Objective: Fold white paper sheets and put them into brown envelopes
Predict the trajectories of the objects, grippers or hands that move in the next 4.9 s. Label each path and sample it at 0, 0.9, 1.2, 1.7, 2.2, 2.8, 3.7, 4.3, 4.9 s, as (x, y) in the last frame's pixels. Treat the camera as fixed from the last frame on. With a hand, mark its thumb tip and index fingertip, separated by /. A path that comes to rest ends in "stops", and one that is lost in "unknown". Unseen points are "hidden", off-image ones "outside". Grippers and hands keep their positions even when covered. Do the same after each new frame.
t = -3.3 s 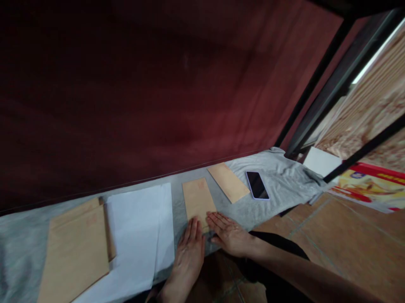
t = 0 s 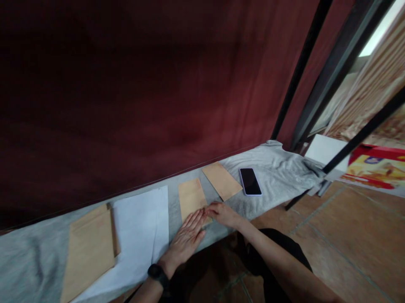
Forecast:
left hand: (204, 233)/(207, 215) (220, 247)/(211, 222) (217, 247)/(212, 223) (215, 246)/(211, 226) (210, 244)/(211, 225) (209, 241)/(204, 228) (214, 246)/(203, 223) (212, 247)/(202, 224) (190, 230)/(196, 223)
right hand: (207, 211)/(206, 217) (198, 214)/(193, 204) (192, 199)/(190, 189) (186, 220)/(181, 210) (186, 198)/(183, 190) (199, 226)/(194, 211) (209, 242)/(203, 225) (212, 237)/(205, 223) (209, 227)/(203, 218)

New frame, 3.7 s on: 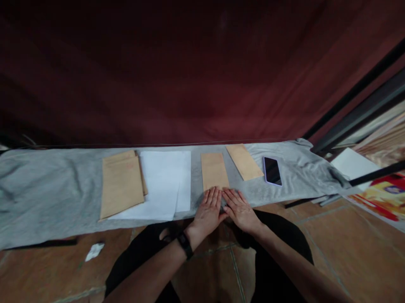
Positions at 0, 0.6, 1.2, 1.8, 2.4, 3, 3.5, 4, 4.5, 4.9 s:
brown envelope: (214, 172) (213, 172) (214, 171) (219, 162) (213, 171) stops
left hand: (227, 213)/(221, 192) (225, 213)/(219, 193) (208, 194)/(212, 191) (213, 187)/(217, 173) (212, 176)/(207, 169) (204, 177)/(199, 165) (220, 175)/(220, 166) (219, 173)/(221, 165) (218, 205)/(218, 187) (216, 208)/(213, 189)
right hand: (225, 209)/(221, 194) (228, 206)/(223, 192) (226, 197)/(222, 188) (232, 182)/(226, 174) (223, 189)/(220, 190) (215, 203)/(214, 187) (213, 203)/(215, 187) (215, 200)/(218, 184) (219, 199)/(219, 185) (226, 197)/(227, 183)

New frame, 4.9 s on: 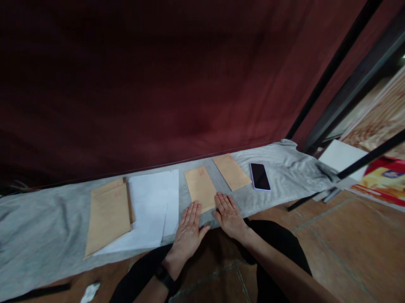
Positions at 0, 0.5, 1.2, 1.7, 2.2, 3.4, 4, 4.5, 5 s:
brown envelope: (201, 188) (200, 186) (201, 187) (200, 187) (204, 175) (200, 187) stops
left hand: (207, 226)/(202, 206) (212, 229)/(209, 210) (203, 219)/(204, 212) (199, 205)/(189, 192) (204, 198)/(200, 191) (199, 204)/(199, 194) (217, 212)/(213, 195) (218, 215)/(214, 195) (219, 222)/(215, 201)
right hand: (216, 211)/(215, 197) (213, 222)/(209, 206) (211, 218)/(214, 200) (209, 212)/(213, 198) unknown

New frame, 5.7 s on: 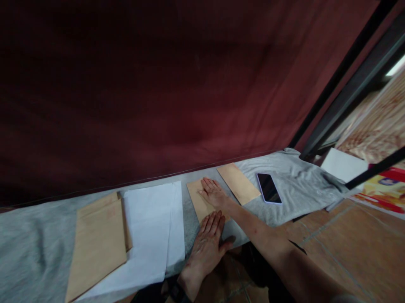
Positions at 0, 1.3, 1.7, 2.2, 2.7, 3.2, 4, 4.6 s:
brown envelope: (204, 202) (205, 201) (206, 200) (200, 188) (234, 175) (237, 181) stops
left hand: (230, 243)/(225, 218) (204, 220)/(198, 208) (198, 212)/(192, 207) (204, 205)/(199, 202) (205, 207)/(201, 205) (203, 209)/(200, 208) (167, 227)/(152, 221) (167, 231)/(155, 224)
right hand: (200, 194)/(201, 183) (221, 208)/(218, 204) (219, 201)/(219, 202) (222, 203)/(221, 208) (244, 188)/(249, 192) (250, 191)/(252, 195) (233, 206)/(231, 208) (206, 215)/(206, 217)

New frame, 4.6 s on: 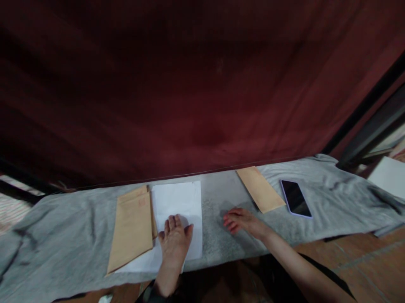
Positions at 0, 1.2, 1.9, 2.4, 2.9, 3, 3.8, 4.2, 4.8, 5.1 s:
white paper sheet: (177, 222) (209, 218) (230, 215) (230, 214) (227, 210) (227, 210) (227, 214) (225, 214) stops
left hand: (187, 226)/(177, 218) (187, 225)/(184, 209) (209, 217)/(203, 208) (216, 222)/(215, 209) (228, 195)/(226, 185) (220, 203)/(214, 192) (206, 208)/(199, 195) unknown

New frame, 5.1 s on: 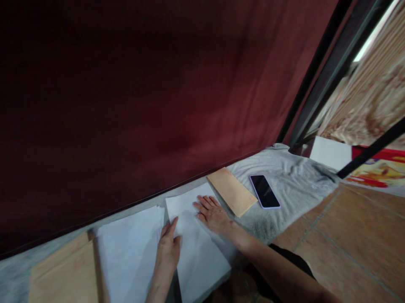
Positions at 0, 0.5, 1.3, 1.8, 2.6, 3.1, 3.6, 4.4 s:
left hand: (175, 236)/(178, 218) (176, 236)/(177, 221) (198, 219)/(197, 207) (188, 204)/(184, 197) (205, 230)/(197, 214) (226, 258)/(221, 232) (233, 265)/(233, 240) (198, 235)/(196, 217)
right hand: (197, 216)/(194, 205) (195, 215)/(195, 201) (198, 225)/(195, 211) (197, 224)/(194, 210) (196, 208)/(195, 198) (197, 204)/(197, 194) (207, 217)/(203, 205) (202, 229)/(199, 215)

